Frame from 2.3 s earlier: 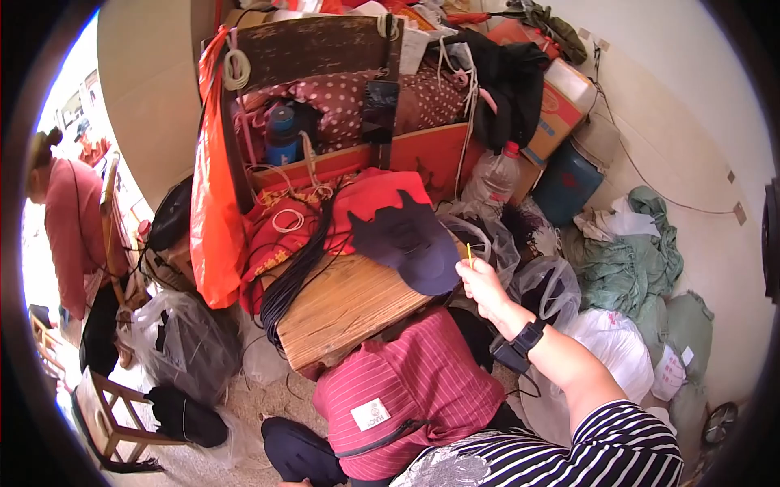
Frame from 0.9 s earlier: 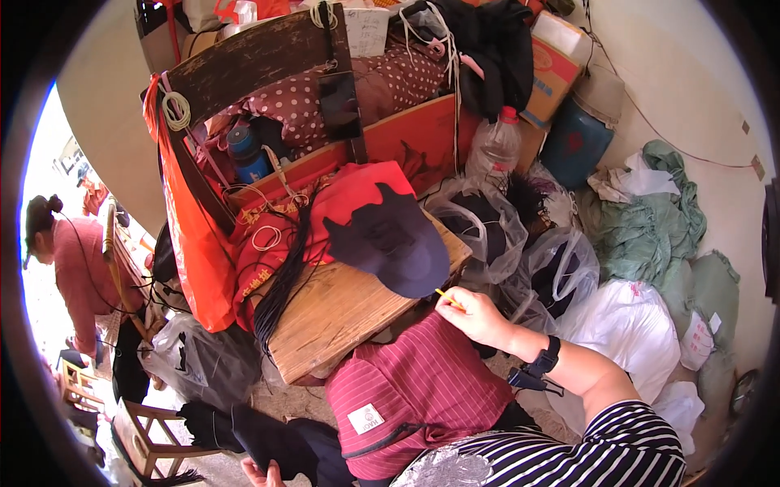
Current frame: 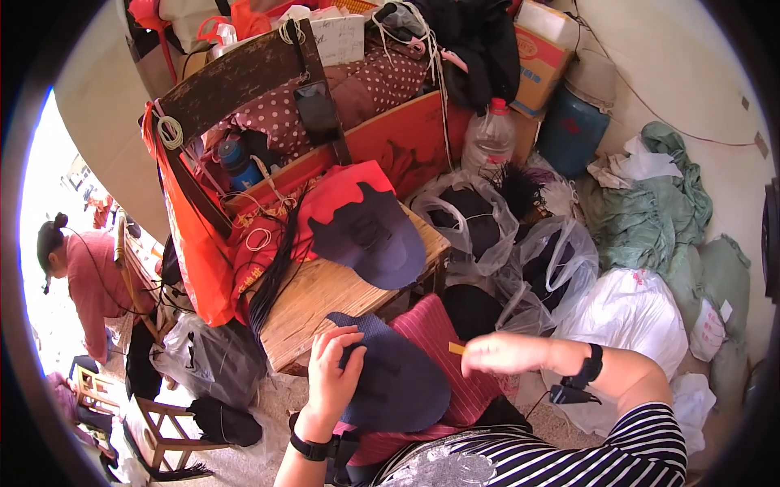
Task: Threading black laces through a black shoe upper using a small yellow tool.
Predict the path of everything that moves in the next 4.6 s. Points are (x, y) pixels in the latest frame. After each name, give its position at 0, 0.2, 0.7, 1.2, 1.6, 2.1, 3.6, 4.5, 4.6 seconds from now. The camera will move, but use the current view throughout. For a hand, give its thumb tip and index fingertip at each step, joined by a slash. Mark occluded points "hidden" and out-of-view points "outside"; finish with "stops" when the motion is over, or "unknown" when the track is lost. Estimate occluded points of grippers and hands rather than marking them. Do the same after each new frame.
small yellow lacing tool: (457, 348) (456, 269) (435, 319) (449, 341) (406, 334) (416, 360) (423, 355) (421, 386) (430, 391)
dark shoe upper with laces: (372, 237) (372, 237) (376, 304) (399, 370) stops
dark shoe upper without laces: (392, 377) (393, 375) (388, 395) hidden hidden hidden hidden hidden hidden
left hand: (361, 350)/(357, 335) (360, 334)/(357, 321) (329, 364)/(332, 356) (350, 390)/(338, 376) (370, 391)/(353, 367) (374, 395)/(358, 363) (374, 391)/(373, 387) (381, 405)/(369, 378) (381, 404)/(370, 377)
right hand: (465, 363)/(464, 376) (444, 283)/(442, 292) (423, 337)/(442, 349) (450, 356)/(462, 353) (412, 342)/(407, 332) (423, 353)/(414, 342) (420, 363)/(416, 347) (432, 372)/(428, 367) (439, 375)/(437, 370)

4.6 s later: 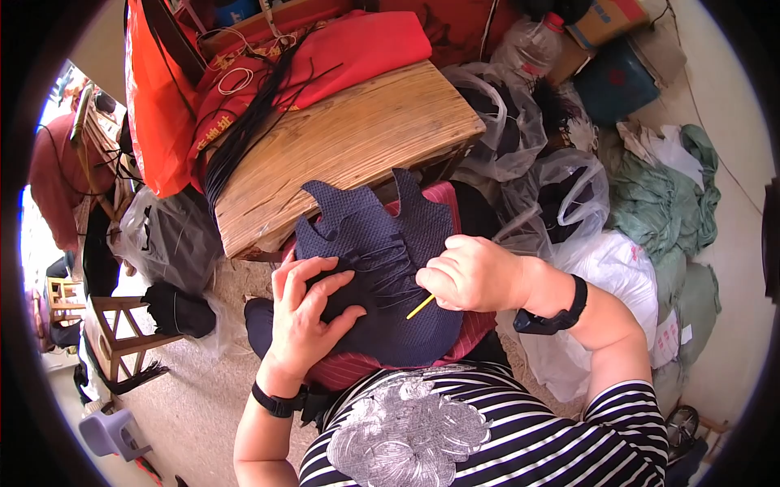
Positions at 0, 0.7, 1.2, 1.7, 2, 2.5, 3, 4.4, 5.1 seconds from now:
small yellow lacing tool: (420, 307) (429, 281) (422, 303) (421, 303) (432, 286) (440, 229) (443, 224) (413, 286) (383, 325)
left hand: (356, 313)/(348, 277) (370, 317)/(375, 311) (370, 345)/(370, 342) (365, 330)/(367, 325) (352, 339)/(346, 331) (310, 287)/(291, 261) (308, 260)/(305, 246) (367, 311)/(355, 280) (366, 312)/(347, 272)
right hand: (435, 288)/(435, 283) (423, 294)/(426, 278) (424, 303)/(421, 290) (423, 302)/(418, 287) (424, 293)/(427, 276) (420, 240)/(431, 254) (427, 233)/(449, 238) (419, 288)/(414, 279) (395, 317)/(394, 299)

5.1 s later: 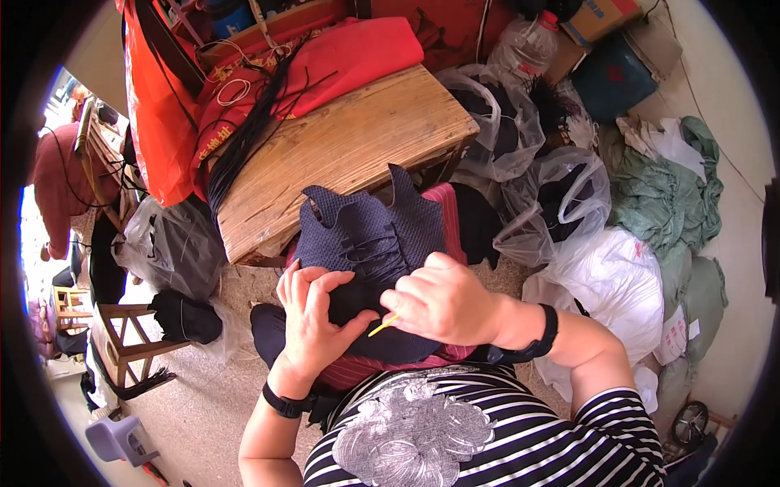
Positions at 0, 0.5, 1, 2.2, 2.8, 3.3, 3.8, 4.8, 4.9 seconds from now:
small yellow lacing tool: (383, 326) (385, 346) (410, 340) (491, 211) (460, 236) (443, 252) (445, 247) (436, 237) (437, 243)
dark shoe upper with laces: (375, 258) (374, 259) (377, 260) (418, 256) (421, 247) (411, 247) (414, 245) (412, 254) (413, 253)
left hand: (368, 314)/(348, 275) (358, 314)/(349, 275) (355, 315)/(346, 278) (359, 270)/(369, 266) (410, 285)/(413, 270) (398, 285)/(396, 278) (392, 296)/(394, 272) (403, 273)/(400, 269) (401, 272)/(399, 269)
right hand: (395, 318)/(393, 301) (398, 321)/(387, 308) (413, 320)/(409, 306) (465, 229)/(455, 221) (449, 244)/(458, 229) (435, 269)/(439, 260) (441, 274)/(443, 260) (439, 259)/(445, 245) (439, 257)/(446, 244)

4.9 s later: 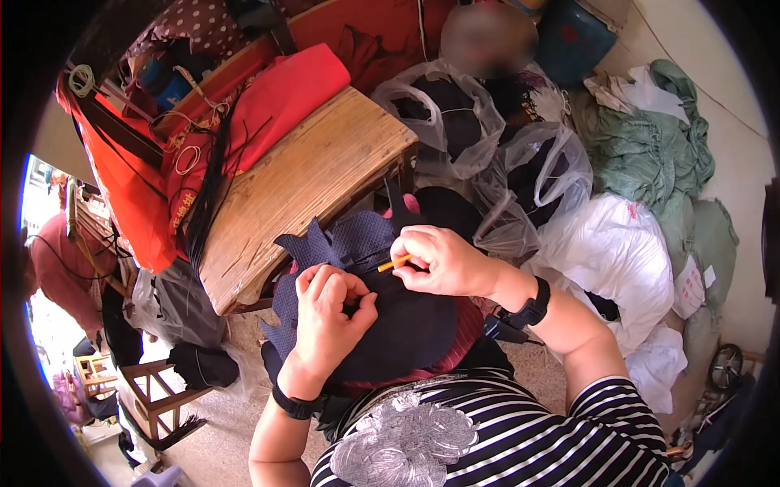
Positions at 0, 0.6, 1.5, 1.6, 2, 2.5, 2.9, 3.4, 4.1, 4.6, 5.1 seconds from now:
small yellow lacing tool: (394, 263) (414, 233) (422, 196) (424, 196) (403, 223) (427, 227) (418, 217) (417, 225) (428, 222) (448, 207) (405, 313)
left hand: (367, 297)/(360, 296) (338, 288)/(336, 282) (329, 279)/(324, 274) (333, 281)/(327, 273) (345, 286)/(342, 279) (341, 290)/(336, 286) (346, 290)/(344, 283) (348, 300)/(347, 298) (353, 298)/(353, 292) (357, 312)/(349, 304) (379, 320)/(350, 300)
right hand: (400, 276)/(402, 262) (409, 257)/(405, 250) (409, 224)/(406, 221) (411, 222)/(406, 219) (394, 261)/(393, 249) (412, 259)/(411, 249) (404, 244)/(399, 236) (402, 250)/(400, 243) (420, 234)/(411, 242) (421, 240)/(428, 234) (420, 291)/(419, 286)

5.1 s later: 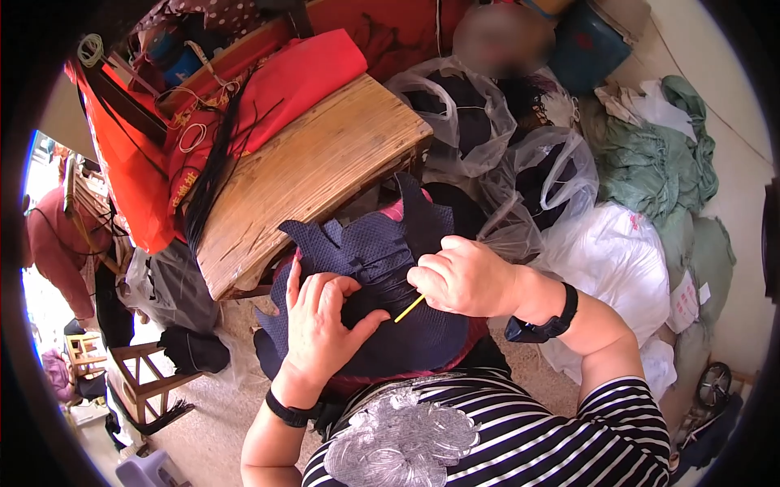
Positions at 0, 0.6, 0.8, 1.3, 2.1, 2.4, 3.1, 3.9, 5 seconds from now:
small yellow lacing tool: (409, 308) (458, 220) (438, 223) (438, 226) (451, 218) (464, 186) (368, 138) (344, 200) (274, 265)
dark shoe upper with laces: (380, 275) (386, 275) (385, 276) (383, 276) (385, 275) (383, 256) (337, 113) stops
dark shoe upper without laces: (271, 326) (271, 326) (271, 326) (271, 326) (271, 326) (352, 349) (345, 308) (345, 308) (322, 316)
left hand: (381, 314)/(354, 291) (374, 316)/(369, 309) (376, 318)/(377, 313) (375, 320)/(376, 319) (346, 330)/(350, 297) (331, 342)/(328, 317) (279, 376)/(273, 372) (307, 366)/(297, 365) (361, 370)/(342, 336)
right hand: (426, 287)/(426, 281) (438, 241)/(445, 240) (424, 236)/(418, 243) (417, 239)/(413, 243) (432, 229)/(420, 229) (438, 201)/(409, 190) (368, 166)/(358, 177) (341, 216)/(341, 219) (275, 248)/(256, 243)

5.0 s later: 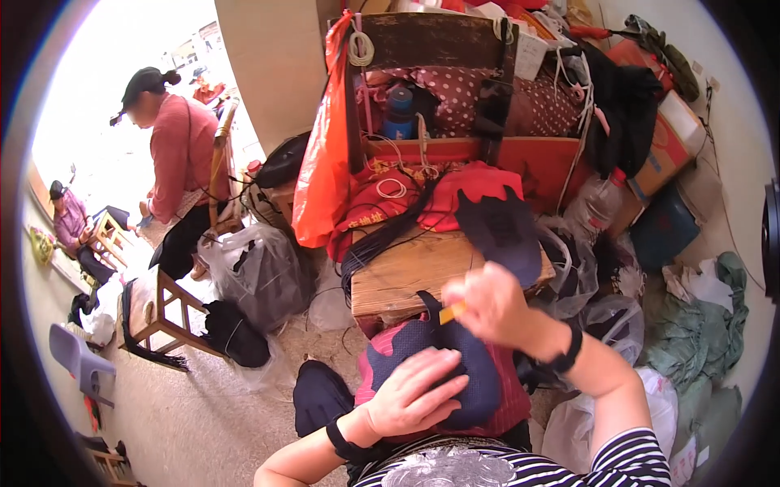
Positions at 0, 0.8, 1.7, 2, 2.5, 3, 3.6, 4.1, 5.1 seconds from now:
small yellow lacing tool: (451, 313) (472, 397) (485, 359) (488, 351) (477, 356) (474, 361) (477, 360) (468, 365) (468, 381)
single black lace: hidden hidden (461, 366) (460, 371) (457, 377) (452, 378) (450, 377) (446, 376) (431, 377)
left hand: (455, 413)/(466, 379) (432, 402)/(443, 386) (442, 376)/(459, 357) (453, 369)/(458, 367) (452, 373)/(455, 371) (451, 375)/(454, 375) (448, 373)/(451, 370) (449, 381)/(456, 364) (405, 359)/(408, 355)
right hand: (453, 303)/(452, 293) (477, 405)/(480, 395) (481, 366)/(471, 363) (491, 351)/(479, 347) (481, 355)/(470, 354) (477, 361)/(466, 360) (478, 360)/(467, 360) (470, 365)/(460, 364) (466, 386)/(464, 384)

